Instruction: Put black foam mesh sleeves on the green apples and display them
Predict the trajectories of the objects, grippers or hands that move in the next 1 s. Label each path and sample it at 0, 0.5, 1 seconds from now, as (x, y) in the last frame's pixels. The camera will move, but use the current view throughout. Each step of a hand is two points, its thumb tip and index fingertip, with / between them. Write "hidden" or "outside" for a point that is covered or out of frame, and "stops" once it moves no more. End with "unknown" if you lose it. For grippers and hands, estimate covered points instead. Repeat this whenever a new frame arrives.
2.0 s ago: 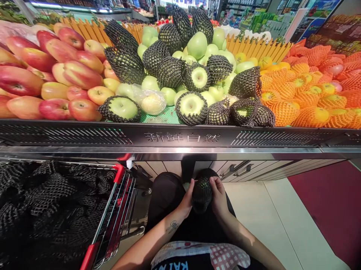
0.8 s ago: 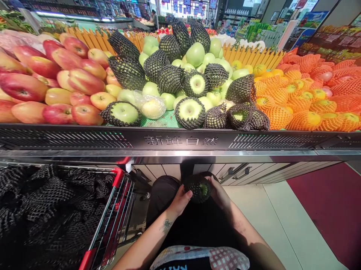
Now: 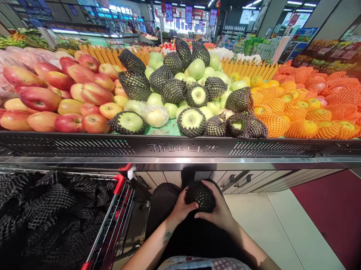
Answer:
green apple in black mesh sleeve: (200, 197) (210, 194) (211, 151)
left hand: (197, 203)/(195, 185) (161, 134)/(159, 127) (162, 124)/(153, 109)
right hand: (197, 217)/(204, 183) (208, 201)/(211, 181) (199, 162)/(221, 140)

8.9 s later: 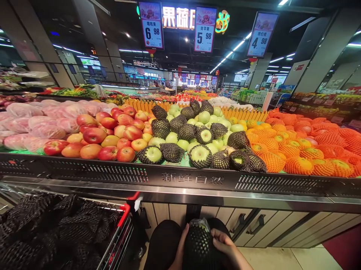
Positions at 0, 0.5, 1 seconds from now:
plastic-wrapped pale green apple: (199, 238) (202, 251) (196, 240)
black foam mesh sleeve: (199, 246) (202, 246) (192, 240)
right hand: (215, 242)/(215, 245) (208, 224)/(211, 230) (204, 258)/(201, 221)

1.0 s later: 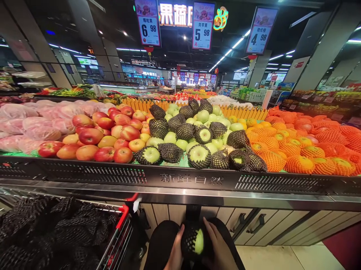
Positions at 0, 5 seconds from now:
plastic-wrapped pale green apple: (195, 241) (180, 157)
black foam mesh sleeve: (192, 241) (178, 157)
left hand: (184, 224)/(193, 228) (187, 249)/(189, 243)
right hand: (204, 259)/(201, 222) (218, 231)/(211, 228)

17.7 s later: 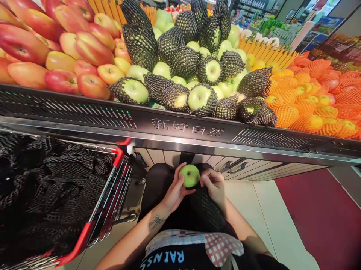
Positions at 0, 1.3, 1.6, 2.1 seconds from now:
green apple: (190, 176) (186, 175) (187, 173) (187, 185)
black foam mesh sleeve: (208, 208) (185, 209) (180, 201) (192, 192)
left hand: (184, 174)/(185, 164) (166, 166)/(185, 164) (168, 172)/(185, 163) (186, 191)/(187, 175)
right hand: (200, 175)/(201, 183) (181, 194)/(175, 194) (176, 190)/(181, 186) (186, 170)/(190, 173)

